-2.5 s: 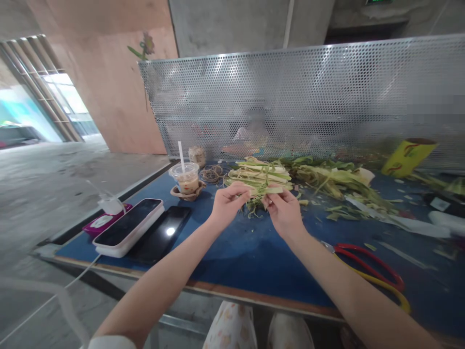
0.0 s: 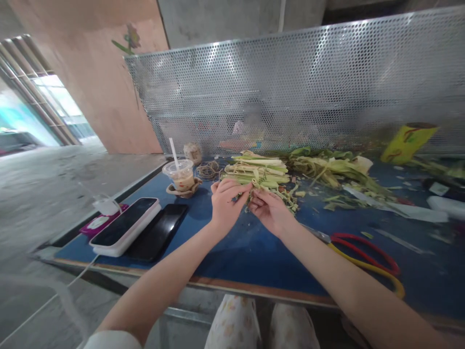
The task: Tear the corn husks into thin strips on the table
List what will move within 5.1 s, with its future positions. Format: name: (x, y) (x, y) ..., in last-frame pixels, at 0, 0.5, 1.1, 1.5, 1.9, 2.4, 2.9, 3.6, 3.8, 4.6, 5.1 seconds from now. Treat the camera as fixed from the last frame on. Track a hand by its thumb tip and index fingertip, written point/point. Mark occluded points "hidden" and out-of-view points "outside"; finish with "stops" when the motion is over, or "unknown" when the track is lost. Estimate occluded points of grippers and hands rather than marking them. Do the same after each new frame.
left hand: (248, 189)/(252, 191) (247, 195)/(256, 191) (240, 182)/(243, 180) (239, 181)/(239, 179) (244, 183)/(243, 184) (248, 188)/(248, 188) (249, 190)/(250, 191) (254, 192)/(253, 191) (253, 194)/(254, 191) (255, 197)/(257, 198) (254, 196)/(259, 195)
right hand: (254, 190)/(260, 194) (257, 186)/(257, 191) (250, 199)/(247, 189) (264, 194)/(256, 195) (271, 188)/(262, 192) (263, 195)/(260, 199) (263, 195)/(258, 197) (261, 192)/(256, 194) (262, 190)/(258, 184) (260, 193)/(255, 195) (263, 192)/(258, 193)

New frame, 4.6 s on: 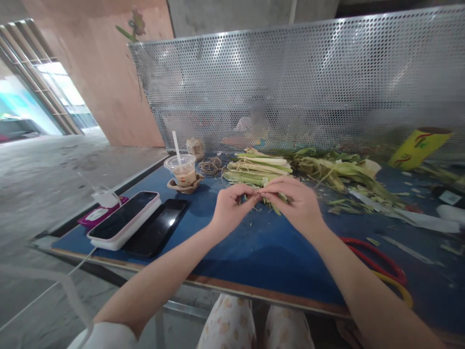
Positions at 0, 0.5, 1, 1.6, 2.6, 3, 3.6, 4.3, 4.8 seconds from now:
green corn husk piece: (262, 194) (261, 190) (263, 190) (267, 193) (262, 189) (260, 190) (253, 191) (259, 194) (266, 198)
left hand: (258, 197)/(261, 198) (258, 195)/(263, 195) (261, 193)/(262, 191) (264, 197)/(264, 193) (257, 189)/(258, 190) (251, 191)/(255, 191) (243, 185)/(243, 186) (247, 188)/(247, 189) (255, 195)/(255, 200)
right hand: (265, 193)/(259, 195) (268, 192)/(262, 193) (269, 190)/(269, 195) (271, 197)/(270, 200) (271, 192)/(272, 196) (267, 197)/(271, 202) (264, 196)/(262, 206) (273, 188)/(273, 196) (275, 191)/(276, 199)

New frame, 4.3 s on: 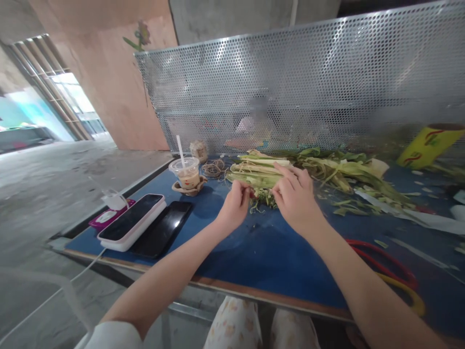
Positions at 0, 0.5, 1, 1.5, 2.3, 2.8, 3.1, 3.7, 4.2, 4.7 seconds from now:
green corn husk piece: (262, 196) (269, 200) (271, 203) (265, 194) (266, 192) (265, 195) (263, 195) (262, 200) (267, 200) (269, 200)
left hand: (250, 189)/(250, 191) (258, 196)/(258, 202) (266, 204)/(266, 200) (262, 200)/(261, 194) (262, 195)/(260, 193) (264, 199)/(261, 200) (264, 197)/(259, 200) (266, 202)/(257, 208) (261, 197)/(253, 211) (264, 204)/(260, 212)
right hand: (275, 190)/(276, 197) (278, 193)/(279, 201) (275, 187)/(275, 197) (265, 194)/(265, 192) (266, 191)/(264, 192) (265, 193)/(266, 196) (263, 195)/(264, 196) (262, 197)/(260, 196) (265, 193)/(262, 196) (268, 192)/(271, 199)

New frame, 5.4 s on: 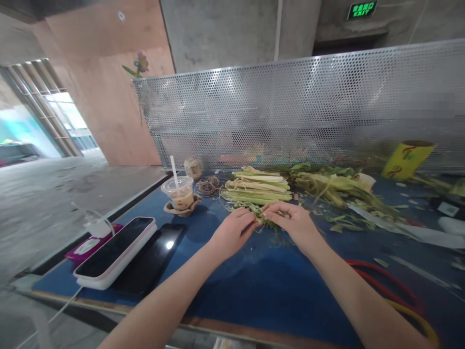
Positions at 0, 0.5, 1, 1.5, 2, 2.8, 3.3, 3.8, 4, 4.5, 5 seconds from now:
green corn husk piece: (264, 220) (265, 227) (271, 251) (275, 255) (262, 234) (261, 226) (258, 225) (260, 229) (258, 227) (255, 235) (261, 223)
left hand: (258, 222)/(256, 230) (259, 228)/(260, 228) (263, 247)/(271, 245) (266, 246)/(270, 217) (260, 229)/(257, 202) (263, 237)/(270, 215) (260, 229)/(259, 220) (260, 231)/(260, 213) (255, 227)/(257, 211) (258, 236)/(263, 221) (259, 223)/(258, 208)
right hand: (264, 213)/(266, 218) (259, 225)/(263, 231) (269, 248)/(270, 251) (270, 250)/(270, 255) (262, 232)/(263, 234) (266, 225)/(265, 228) (262, 224)/(264, 226) (264, 227)/(263, 227) (265, 226)/(265, 228) (261, 234)/(262, 235) (267, 223)/(261, 216)

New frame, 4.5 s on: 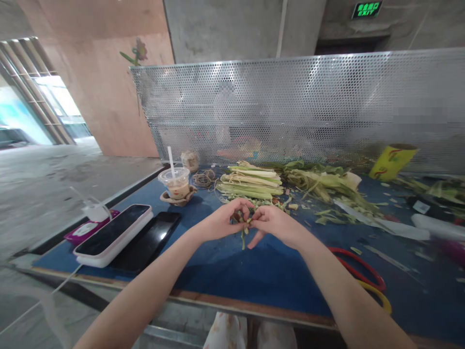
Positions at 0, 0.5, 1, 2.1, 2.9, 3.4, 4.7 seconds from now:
green corn husk piece: (245, 224) (250, 213) (249, 215) (250, 225) (247, 212) (248, 211) (252, 215)
left hand: (247, 225)/(253, 211) (248, 213)/(249, 199) (246, 211)/(234, 177) (246, 212)/(235, 178) (239, 208)/(250, 204) (247, 214)/(246, 214) (246, 215)/(246, 217)
right hand: (250, 223)/(251, 224) (256, 214)/(251, 207) (258, 211)/(246, 197) (258, 215)/(245, 205) (259, 207)/(252, 207) (255, 209)/(253, 212) (260, 210)/(256, 215)

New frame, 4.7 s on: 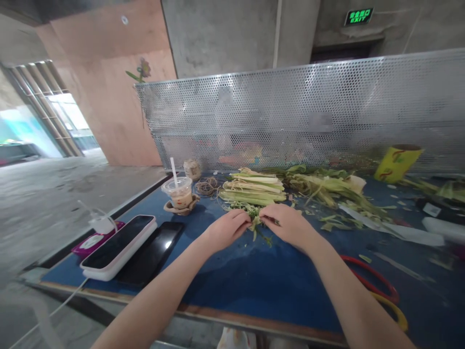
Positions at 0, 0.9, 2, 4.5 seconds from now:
green corn husk piece: (256, 223) (254, 218) (255, 223) (260, 242)
red and yellow scissors: (365, 278) (365, 278) (365, 278) (345, 255)
left hand: (249, 223)/(250, 225) (247, 221)/(250, 214) (249, 218)/(253, 216) (256, 234)/(260, 236)
right hand: (263, 218)/(260, 223) (258, 213)/(253, 216) (255, 212)/(255, 202) (339, 261)/(334, 238)

